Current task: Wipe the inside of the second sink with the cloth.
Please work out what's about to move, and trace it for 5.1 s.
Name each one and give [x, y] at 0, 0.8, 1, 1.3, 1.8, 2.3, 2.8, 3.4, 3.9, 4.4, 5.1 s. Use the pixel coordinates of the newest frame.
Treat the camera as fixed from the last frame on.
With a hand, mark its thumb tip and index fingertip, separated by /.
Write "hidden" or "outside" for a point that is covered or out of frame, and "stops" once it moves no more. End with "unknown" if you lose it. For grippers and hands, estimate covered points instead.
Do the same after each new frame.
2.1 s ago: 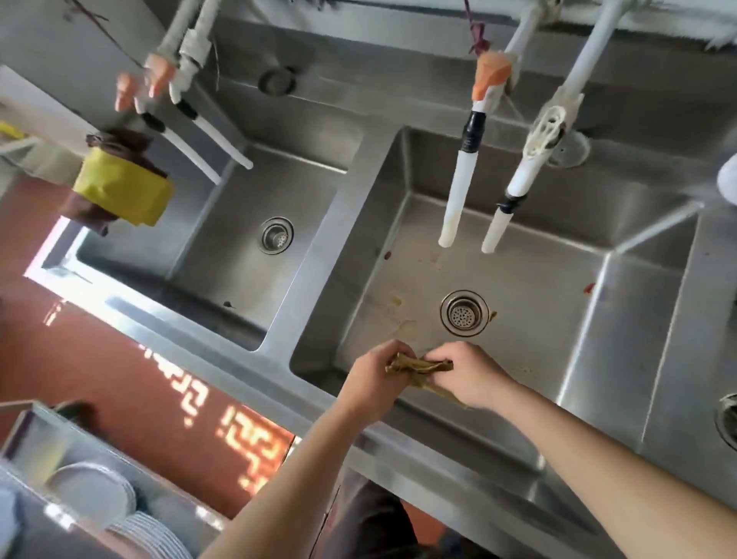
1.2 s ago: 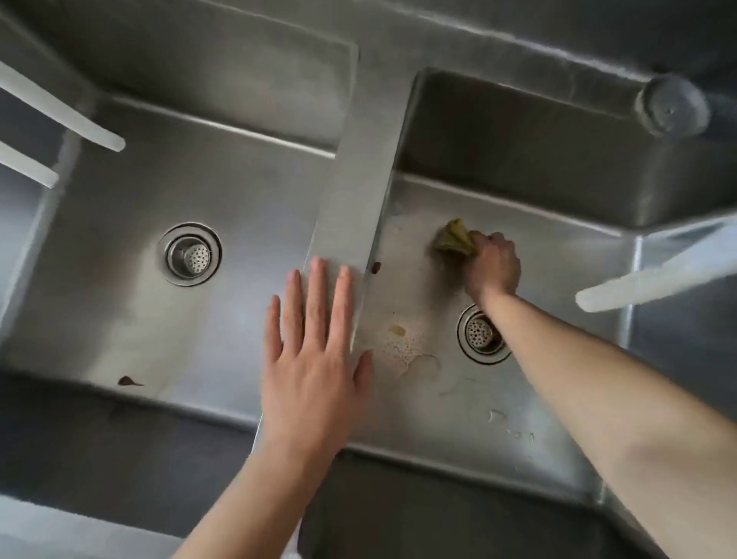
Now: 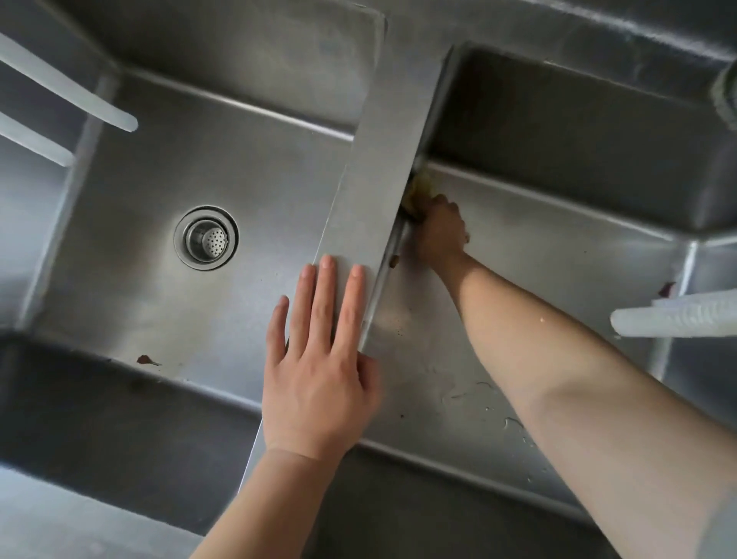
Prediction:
olive-yellow cleaning cloth: [417, 194] [458, 260] [466, 218] [402, 260] [516, 215] [428, 174] [413, 258] [421, 386] [415, 401] [415, 401] [395, 322]
small dark red food scrap: [394, 262] [394, 262] [394, 262] [394, 262] [394, 262] [394, 262] [394, 262] [394, 262] [391, 317] [407, 262] [417, 244]
right hand: [421, 228]/[425, 209] [478, 281]/[466, 253] [462, 251]/[467, 219] [412, 289]/[392, 267] [501, 240]/[513, 226] [415, 209]/[431, 182] [410, 300]/[404, 265] [422, 418]/[408, 388] [397, 340]/[396, 321] [408, 273]/[410, 263] [411, 330]/[399, 306]

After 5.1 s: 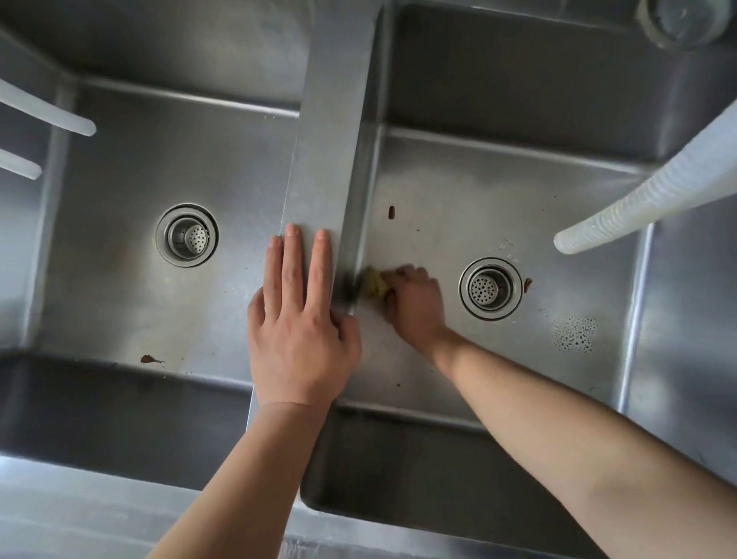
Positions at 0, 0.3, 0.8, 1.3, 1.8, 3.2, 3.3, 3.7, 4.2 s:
olive-yellow cleaning cloth: [373, 285] [372, 263] [382, 397] [453, 427] [668, 531] [563, 286] [554, 243] [557, 220] [687, 284]
left hand: [335, 318]/[315, 236] [333, 318]/[314, 237] [332, 318]/[313, 236] [336, 320]/[315, 237] [364, 343]/[355, 268] [495, 271]/[495, 266] [487, 255]/[487, 248] [501, 246]/[498, 235] [602, 280]/[618, 276]
right hand: [395, 295]/[381, 274] [390, 280]/[380, 261] [382, 414]/[367, 399] [447, 417]/[451, 412] [625, 410]/[601, 405] outside outside outside outside

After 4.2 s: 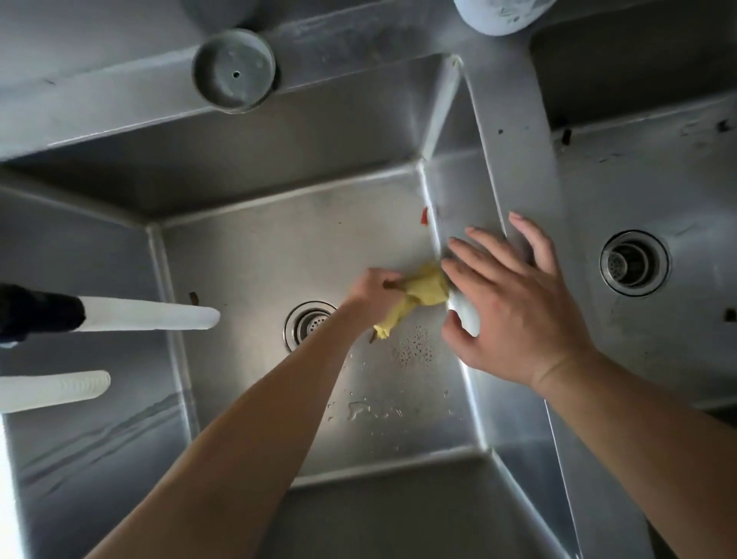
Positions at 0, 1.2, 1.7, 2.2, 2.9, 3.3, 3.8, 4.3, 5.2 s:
olive-yellow cleaning cloth: [415, 294] [415, 249] [382, 257] [412, 195] [322, 212] [451, 333] [428, 415] [334, 325] [332, 293]
left hand: [396, 293]/[414, 281] [382, 270]/[404, 241] [355, 282]/[367, 257] [385, 210]/[403, 186] [310, 248]/[313, 220] [421, 370]/[443, 334] [405, 423]/[417, 402] [323, 340]/[332, 334] [324, 328]/[329, 316]

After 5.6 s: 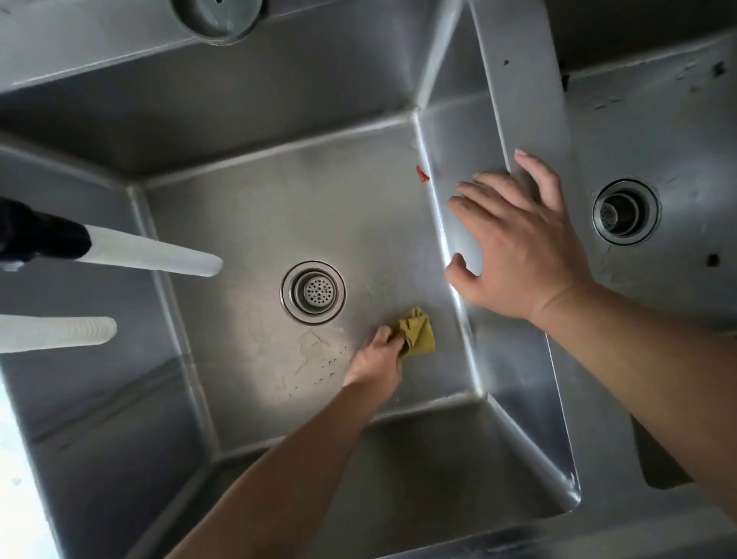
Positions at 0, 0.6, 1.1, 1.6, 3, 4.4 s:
olive-yellow cleaning cloth: [416, 332] [402, 391] [357, 347] [400, 402] [311, 440] [260, 300]
left hand: [394, 357]/[399, 341] [383, 363]/[401, 365] [336, 387]/[348, 362] [373, 396]/[393, 390] [297, 453]/[308, 436] [257, 326]/[263, 303]
right hand: [459, 249]/[467, 210] [459, 247]/[467, 210] [458, 250]/[465, 210] [460, 249]/[471, 212] [455, 263]/[465, 225] [398, 428]/[390, 356]

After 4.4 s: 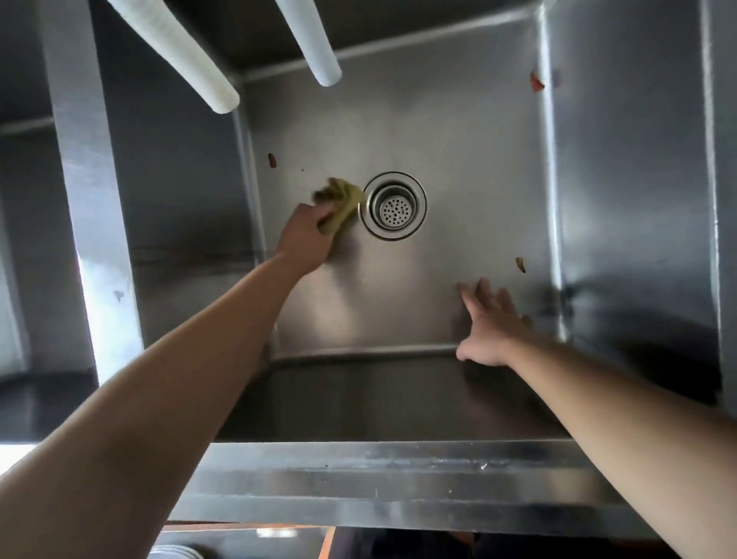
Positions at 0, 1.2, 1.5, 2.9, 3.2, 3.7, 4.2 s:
olive-yellow cleaning cloth: [339, 203] [347, 265] [368, 349] [258, 271] [230, 268] [126, 313] [253, 257]
left hand: [333, 228]/[341, 208] [324, 268]/[336, 249] [340, 353]/[363, 336] [179, 352]/[102, 321] [183, 354]/[103, 321] [171, 366]/[105, 321] [174, 368]/[102, 321]
right hand: [465, 355]/[464, 284] [463, 357]/[457, 286] [456, 355]/[456, 286] [249, 246]/[253, 260] [218, 252]/[223, 263] [133, 334]/[114, 324] [249, 244]/[240, 245]

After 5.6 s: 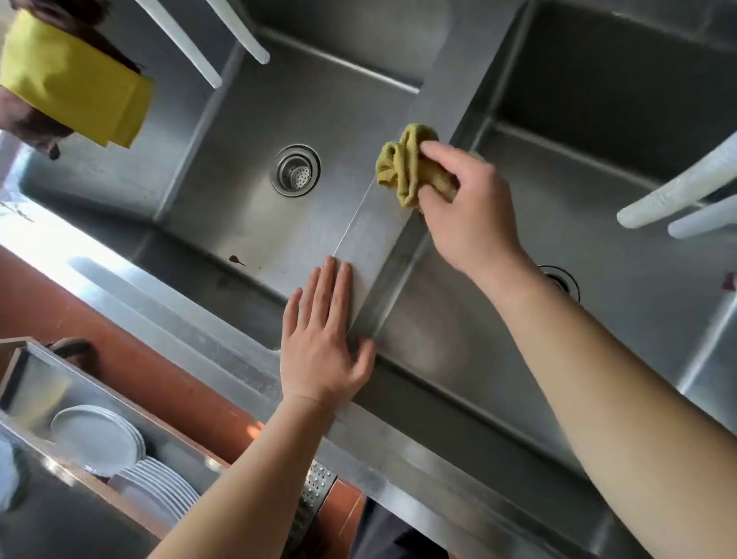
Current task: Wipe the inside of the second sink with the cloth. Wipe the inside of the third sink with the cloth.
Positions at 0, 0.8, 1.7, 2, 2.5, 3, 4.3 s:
olive-yellow cleaning cloth: [411, 167] [409, 330] [487, 405] [409, 365] [390, 352] [517, 431] outside
left hand: [366, 339]/[340, 265] [370, 337]/[342, 267] [364, 405]/[352, 346] [365, 405]/[353, 348] [367, 413]/[366, 355] [368, 417]/[367, 360] outside
right hand: [425, 194]/[413, 150] [421, 336]/[407, 302] [488, 408]/[486, 399] [415, 366]/[415, 369] [388, 355]/[384, 351] [530, 441]/[522, 431] outside

